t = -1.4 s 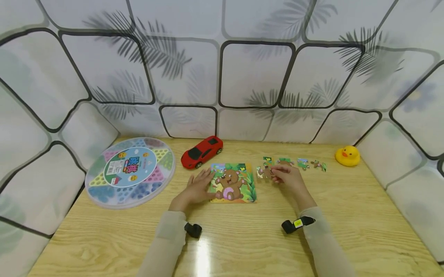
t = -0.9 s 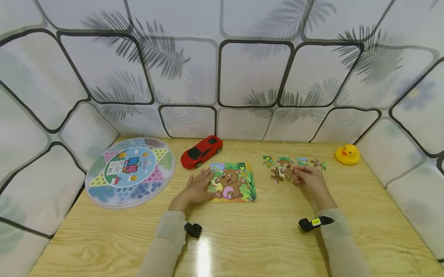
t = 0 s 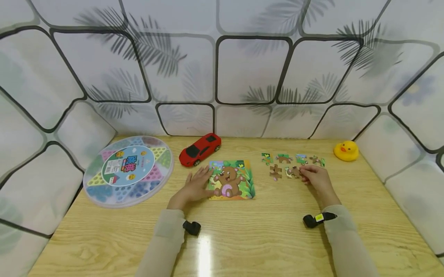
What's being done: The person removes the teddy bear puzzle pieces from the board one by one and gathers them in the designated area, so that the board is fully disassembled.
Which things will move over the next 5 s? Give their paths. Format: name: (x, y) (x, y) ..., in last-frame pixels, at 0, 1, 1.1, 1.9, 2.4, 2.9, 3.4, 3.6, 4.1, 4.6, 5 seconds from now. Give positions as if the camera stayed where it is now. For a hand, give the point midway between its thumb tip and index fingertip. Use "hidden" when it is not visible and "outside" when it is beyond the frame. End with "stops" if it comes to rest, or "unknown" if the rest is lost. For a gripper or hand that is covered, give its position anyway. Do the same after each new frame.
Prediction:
right hand: (300, 168) (301, 169) (301, 169) (283, 169) (267, 176) (253, 183) (248, 186) stops

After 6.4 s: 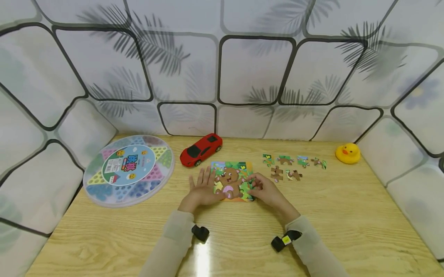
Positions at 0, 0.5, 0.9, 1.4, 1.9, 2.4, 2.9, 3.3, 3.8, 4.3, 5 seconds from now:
green leafy corner puzzle piece: (246, 190) (246, 190) (247, 189) (252, 188) (282, 176) (305, 173) (313, 175) stops
right hand: (247, 186) (246, 185) (247, 184) (253, 181) (284, 171) (306, 168) (315, 169) stops

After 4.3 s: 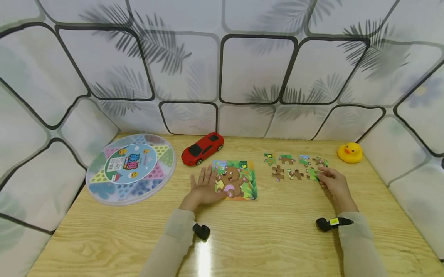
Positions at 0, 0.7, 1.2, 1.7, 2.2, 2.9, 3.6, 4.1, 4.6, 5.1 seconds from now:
right hand: (318, 171) (317, 169) (306, 166) (280, 166) (261, 173) (242, 184) (239, 188) stops

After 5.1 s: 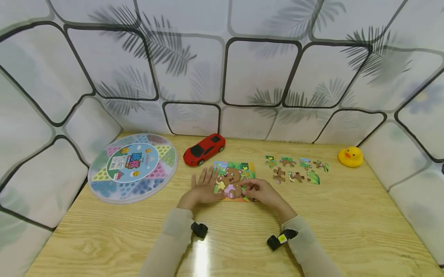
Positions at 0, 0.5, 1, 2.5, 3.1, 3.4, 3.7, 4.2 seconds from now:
brown and pink puzzle piece with bear belly and foot: (234, 192) (235, 191) (235, 191) (249, 187) (275, 182) (288, 179) (307, 179) (326, 177)
right hand: (241, 188) (241, 188) (242, 188) (256, 182) (282, 178) (296, 176) (315, 175) (334, 174)

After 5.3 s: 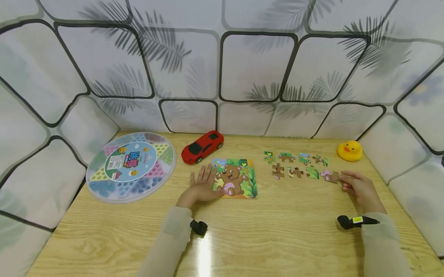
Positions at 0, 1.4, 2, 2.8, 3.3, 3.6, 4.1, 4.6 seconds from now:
right hand: (340, 173) (341, 173) (319, 168) (279, 167) (254, 172) (237, 177) (228, 181) (227, 183)

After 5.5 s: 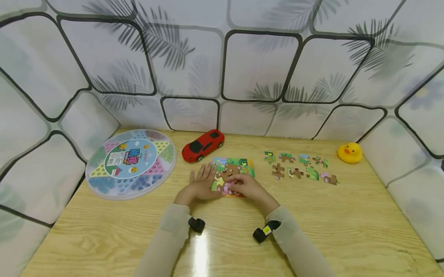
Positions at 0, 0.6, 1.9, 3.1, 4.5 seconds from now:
corner puzzle piece with yellow star: (220, 185) (221, 184) (223, 184) (264, 175) (299, 188)
right hand: (227, 184) (227, 183) (226, 181) (266, 171) (301, 184)

